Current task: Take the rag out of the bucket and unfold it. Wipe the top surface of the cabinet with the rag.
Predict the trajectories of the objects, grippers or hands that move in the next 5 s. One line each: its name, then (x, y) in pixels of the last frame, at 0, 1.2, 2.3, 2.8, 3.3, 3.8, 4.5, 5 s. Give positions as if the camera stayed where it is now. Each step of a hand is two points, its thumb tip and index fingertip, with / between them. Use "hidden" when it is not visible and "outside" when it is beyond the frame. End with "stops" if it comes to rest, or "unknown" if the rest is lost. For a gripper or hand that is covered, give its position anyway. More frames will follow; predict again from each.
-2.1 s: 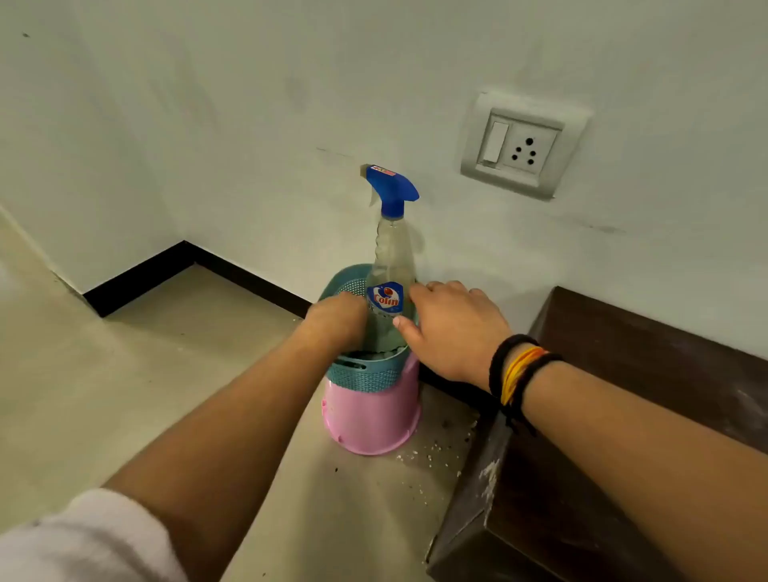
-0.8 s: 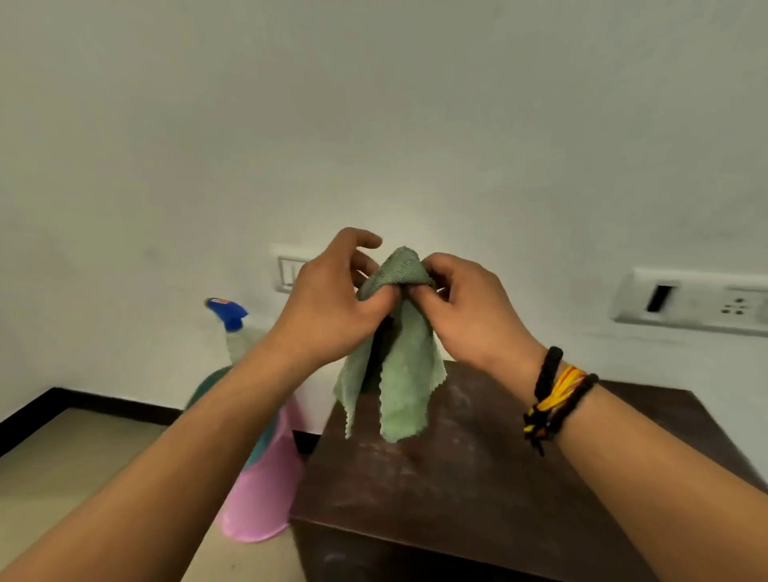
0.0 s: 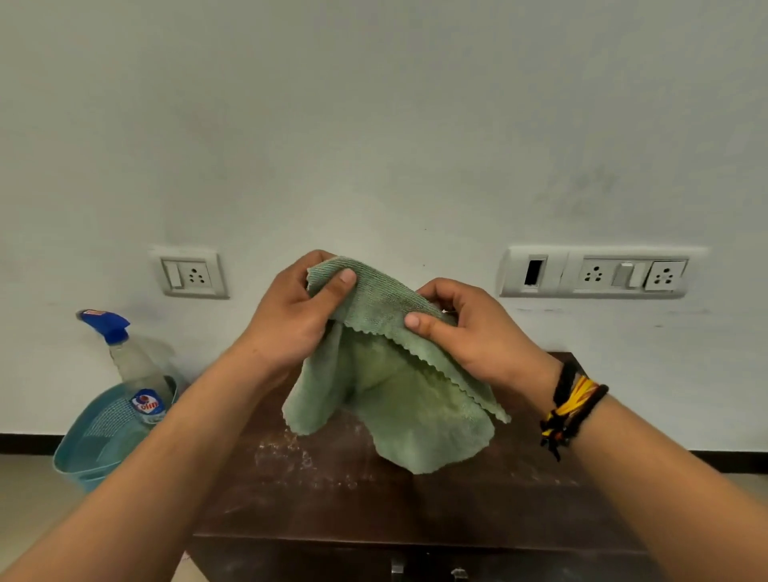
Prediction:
green cloth rag: (390, 366) (472, 377) (300, 429) (275, 393) (240, 371) (258, 481) (272, 493) (262, 435)
left hand: (353, 271)/(353, 281) (263, 329)/(279, 318) (326, 370)/(307, 342) (252, 372)/(236, 353) (230, 347)/(215, 338) (314, 450)/(304, 411) (322, 466)/(311, 417) (295, 405)/(288, 376)
right hand: (402, 320)/(406, 309) (440, 322)/(431, 309) (317, 389)/(319, 398) (291, 366)/(262, 355) (337, 360)/(329, 362) (331, 438)/(329, 400) (336, 432)/(347, 386) (343, 428)/(346, 388)

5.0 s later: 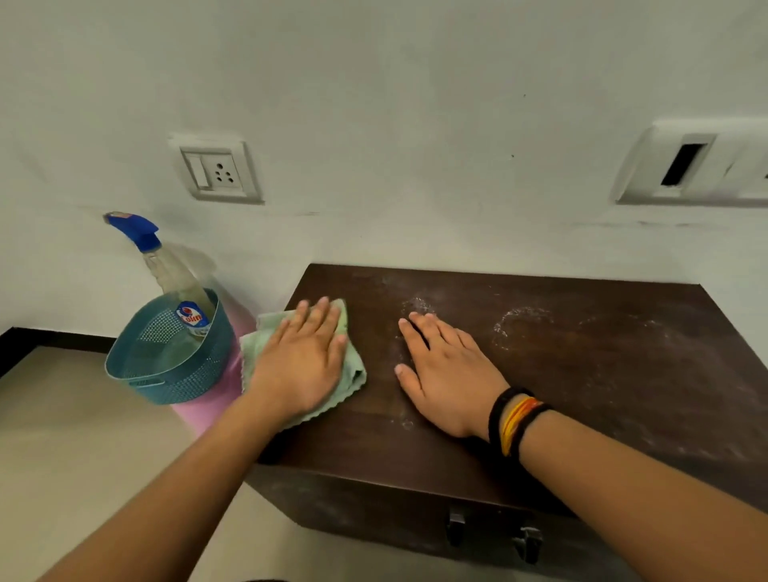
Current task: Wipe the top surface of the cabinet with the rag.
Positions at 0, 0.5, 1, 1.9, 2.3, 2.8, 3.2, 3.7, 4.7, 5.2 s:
green cloth rag: (305, 360) (345, 389) (300, 343) (382, 332) (390, 322) (354, 413) (376, 420) (342, 397) (439, 388) (453, 314)
left hand: (341, 329)/(332, 295) (388, 368)/(385, 322) (333, 316)/(324, 288) (418, 319)/(420, 295) (426, 307)/(427, 286) (405, 405)/(406, 362) (432, 416)/(432, 368) (392, 389)/(386, 347) (492, 377)/(471, 336) (486, 302)/(478, 275)
right hand: (398, 360)/(402, 313) (401, 358)/(406, 312) (394, 365)/(395, 317) (417, 364)/(429, 313) (435, 375)/(455, 316) (448, 378)/(460, 318) (447, 371)/(459, 317) (473, 364)/(475, 308) (552, 360)/(535, 318) (556, 355)/(541, 310)

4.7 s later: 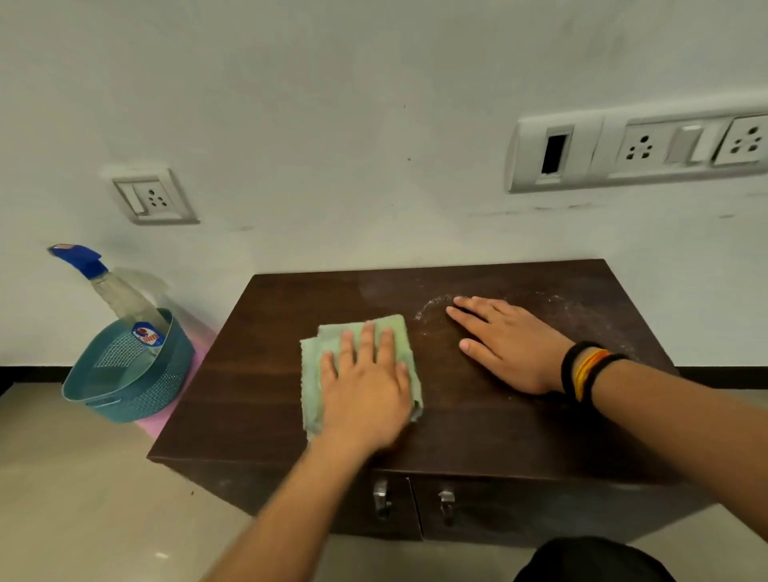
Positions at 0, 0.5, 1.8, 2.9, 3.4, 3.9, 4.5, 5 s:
green cloth rag: (360, 374) (380, 307) (407, 377) (472, 422) (497, 361) (557, 367) (473, 317) (581, 355)
left hand: (404, 360)/(390, 325) (406, 293)/(403, 269) (451, 366)/(453, 331) (533, 416)/(531, 364) (551, 357)/(552, 319) (623, 379)/(626, 337) (515, 298)/(498, 275) (658, 377)/(655, 323)
right hand: (459, 339)/(448, 303) (462, 334)/(453, 295) (486, 330)/(491, 295) (595, 441)/(590, 344) (611, 443)/(610, 340) (639, 413)/(639, 335) (686, 392)/(658, 327) (692, 378)/(667, 327)

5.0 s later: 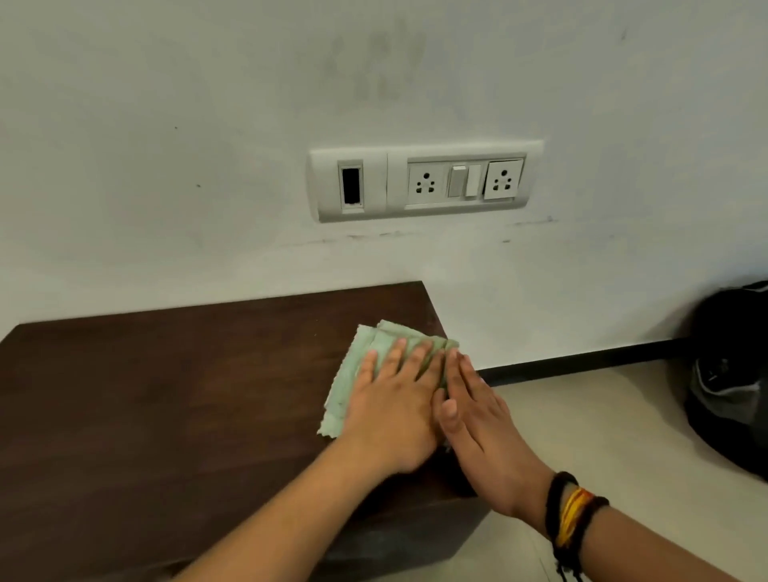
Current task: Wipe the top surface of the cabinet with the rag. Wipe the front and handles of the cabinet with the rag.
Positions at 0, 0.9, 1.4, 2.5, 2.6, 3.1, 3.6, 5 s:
green cloth rag: (386, 382) (417, 420) (330, 468) outside outside outside outside outside
left hand: (446, 395)/(446, 342) (480, 431)/(465, 371) (380, 525)/(394, 449) outside outside outside outside outside
right hand: (447, 400)/(449, 347) (479, 385)/(442, 377) (444, 399)/(444, 373) outside/(103, 479) outside/(87, 487) outside outside outside

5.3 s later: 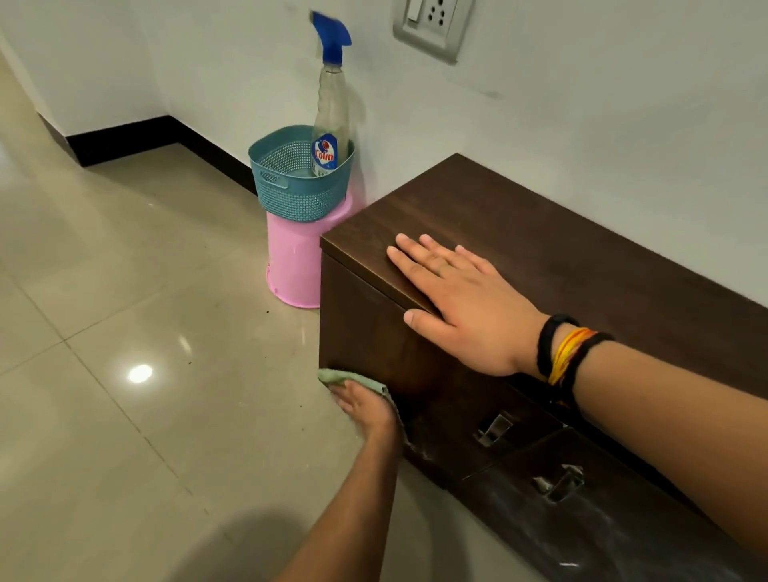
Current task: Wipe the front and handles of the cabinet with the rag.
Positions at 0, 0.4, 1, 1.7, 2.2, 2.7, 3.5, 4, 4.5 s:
green cloth rag: (360, 386) (356, 382) (396, 402) (395, 407) (438, 453) (492, 483) (550, 526) (607, 536) (632, 536)
left hand: (344, 380)/(333, 385) (342, 378)/(328, 380) (387, 399)/(363, 392) (384, 401)/(358, 395) (429, 453)/(409, 446) (494, 484)/(450, 464) (570, 534)/(507, 490) outside/(692, 562) outside/(687, 534)
right hand: (404, 307)/(390, 244) (404, 307)/(388, 243) (402, 304)/(388, 242) (403, 306)/(390, 245) (403, 306)/(393, 247) (502, 347)/(476, 298) (716, 460)/(661, 386) (715, 456)/(661, 384) (716, 465)/(664, 399)

